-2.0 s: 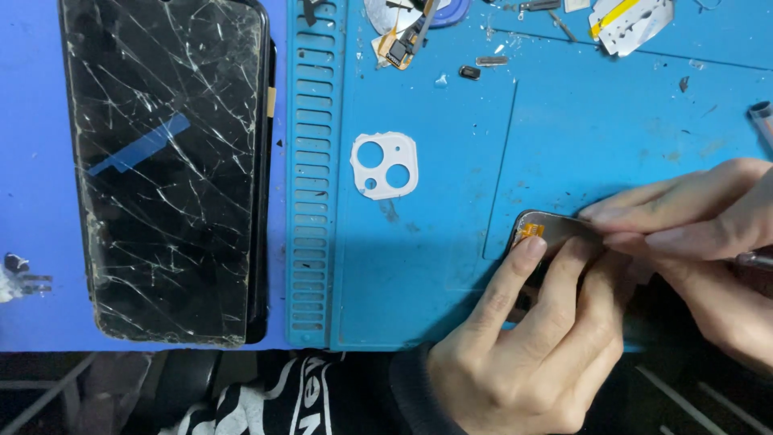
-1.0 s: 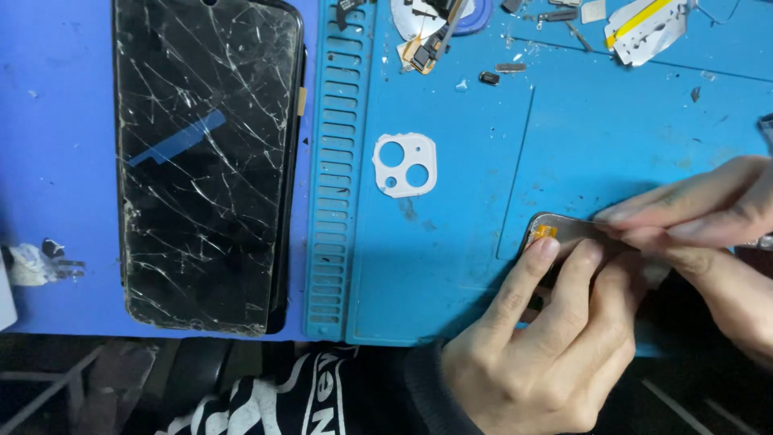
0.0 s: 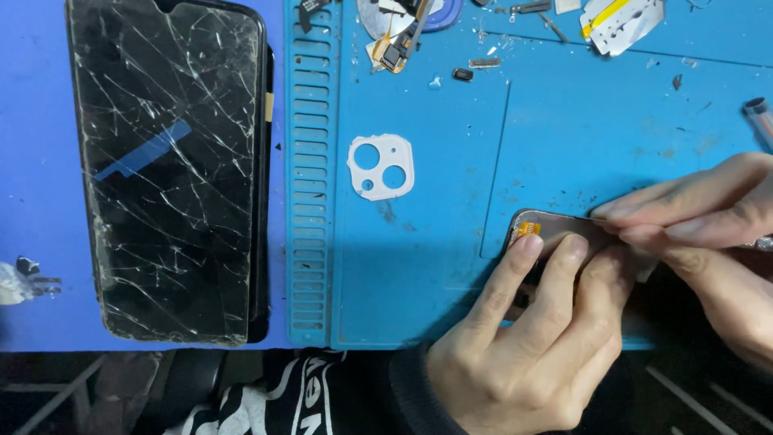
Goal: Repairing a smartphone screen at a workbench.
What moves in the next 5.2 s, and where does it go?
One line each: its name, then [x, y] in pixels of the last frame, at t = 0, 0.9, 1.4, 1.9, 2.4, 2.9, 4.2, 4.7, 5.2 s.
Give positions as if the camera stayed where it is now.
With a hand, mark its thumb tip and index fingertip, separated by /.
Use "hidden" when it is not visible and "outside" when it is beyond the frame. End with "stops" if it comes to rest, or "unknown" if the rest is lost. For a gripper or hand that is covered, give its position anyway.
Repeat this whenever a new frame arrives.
metal-handled scraping knife: [737, 242] [748, 245] [754, 247] [745, 243] [743, 237] [734, 235] [728, 223] stops
left hand: [594, 306]/[601, 262] [592, 321]/[608, 270] [601, 316]/[609, 268] [598, 316]/[603, 273] [601, 317]/[606, 274] [592, 326]/[596, 280] [601, 321]/[599, 271] stops
right hand: [659, 226]/[675, 231] [662, 239]/[670, 256] [670, 238]/[667, 253] [653, 230]/[663, 260] [654, 232]/[661, 253] [645, 231]/[661, 264] [632, 218]/[650, 242] [634, 218]/[657, 230] [629, 212]/[656, 228]

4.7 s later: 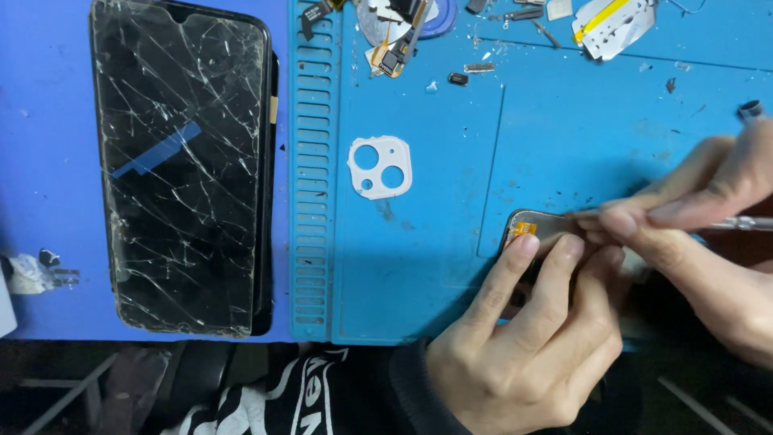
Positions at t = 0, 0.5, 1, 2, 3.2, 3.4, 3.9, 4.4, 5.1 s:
metal-handled scraping knife: [715, 222] [716, 217] [710, 215] [722, 214] [700, 210] [688, 203] [702, 207] [704, 217] [696, 228]
left hand: [588, 316]/[589, 266] [592, 319]/[590, 268] [591, 318]/[588, 271] [590, 320]/[589, 276] [582, 324]/[578, 273] [591, 326]/[588, 271] [593, 327]/[591, 275] [592, 329]/[591, 278] [584, 336]/[578, 285]
right hand: [624, 215]/[646, 227] [619, 209]/[645, 224] [613, 204]/[656, 209] [630, 216]/[616, 221] [611, 202]/[661, 204] [592, 195]/[657, 204] [612, 198]/[669, 201] [605, 205]/[660, 217] [597, 221]/[657, 232]

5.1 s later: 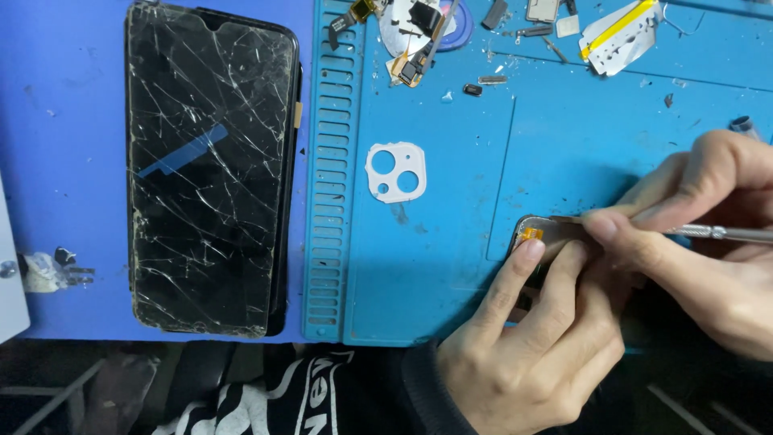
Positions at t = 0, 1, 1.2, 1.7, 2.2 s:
metal-handled scraping knife: [697, 231] [669, 218] [674, 222] [676, 217] [689, 236]
right hand: [601, 223]/[659, 234] [576, 211]/[638, 227] [579, 209]/[642, 229] [582, 214]/[640, 220] [598, 228]/[648, 227]

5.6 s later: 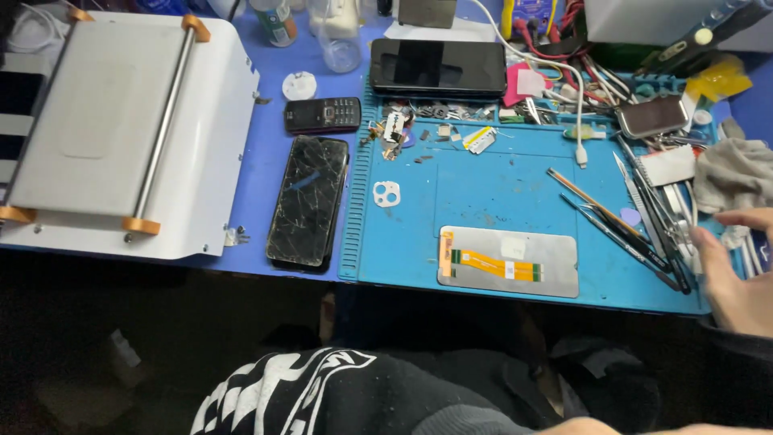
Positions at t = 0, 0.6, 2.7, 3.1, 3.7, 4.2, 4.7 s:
phone display panel with orange flex cable: [508, 262] [502, 294] [297, 288] [357, 300] [358, 302] [410, 319] [419, 338]
gray cleaning cloth: [737, 175] [737, 175] hidden [428, 259] [427, 247] [478, 257] [553, 338]
right hand: [695, 240]/[714, 233] [539, 291]/[553, 242] unknown

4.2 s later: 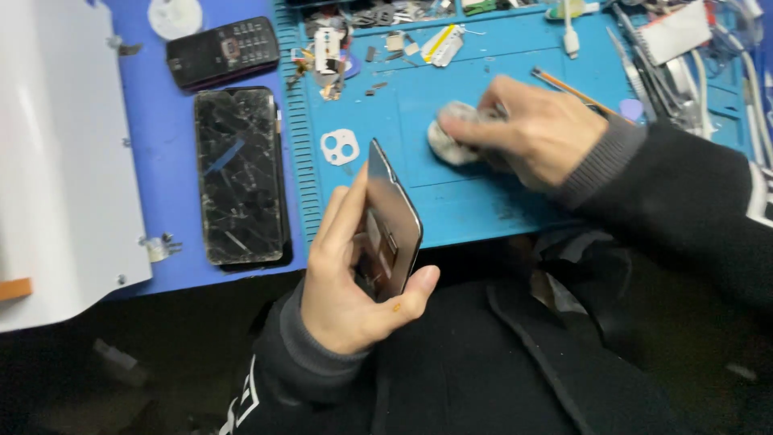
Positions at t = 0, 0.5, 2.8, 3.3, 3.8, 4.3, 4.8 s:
phone display panel with orange flex cable: [389, 224] [419, 246] [543, 183] [529, 188] [518, 189] [526, 185] [527, 182]
metal-handled scraping knife: [580, 122] [580, 122] [580, 122] [580, 122] [674, 54] outside outside
gray cleaning cloth: [465, 133] [564, 214] hidden [692, 65] [692, 65] hidden hidden
left hand: [428, 277]/[371, 159] [426, 286]/[386, 182] [543, 200]/[565, 177] [527, 211]/[551, 179] [521, 198]/[543, 149] [521, 186]/[535, 140] [521, 183]/[534, 144]
right hand: [544, 166]/[492, 150] [569, 205]/[531, 189] unknown

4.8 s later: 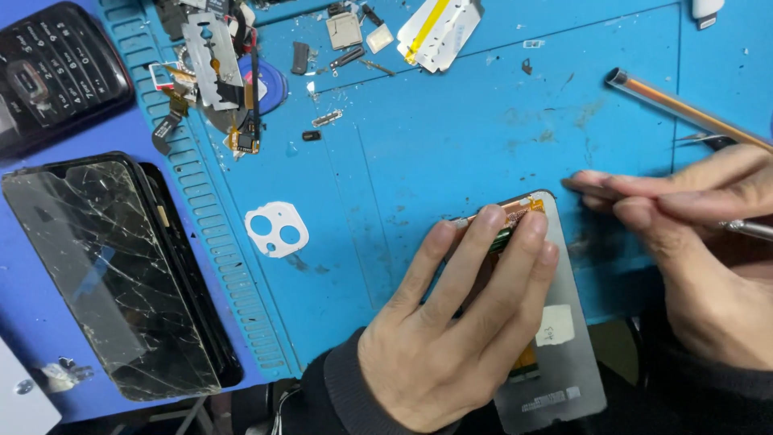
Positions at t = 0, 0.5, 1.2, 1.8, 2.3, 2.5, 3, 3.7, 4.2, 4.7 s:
metal-handled scraping knife: [721, 225] [702, 243] [688, 264] [696, 258] [691, 253] [684, 248] [696, 268] [705, 265] [711, 266] [713, 275]
left hand: [519, 306]/[541, 250] [518, 317]/[542, 249] [514, 313]/[536, 251] [519, 314]/[536, 256] [520, 313]/[536, 260] [518, 317]/[537, 259] [522, 320]/[535, 262] stops
right hand: [637, 188]/[624, 186] [623, 220]/[634, 228] [622, 220]/[628, 232] [601, 211]/[617, 236] [601, 211]/[648, 229] [597, 211]/[653, 230] [607, 211]/[638, 240] [608, 212]/[666, 230] [611, 215]/[674, 238] [615, 212]/[675, 230]

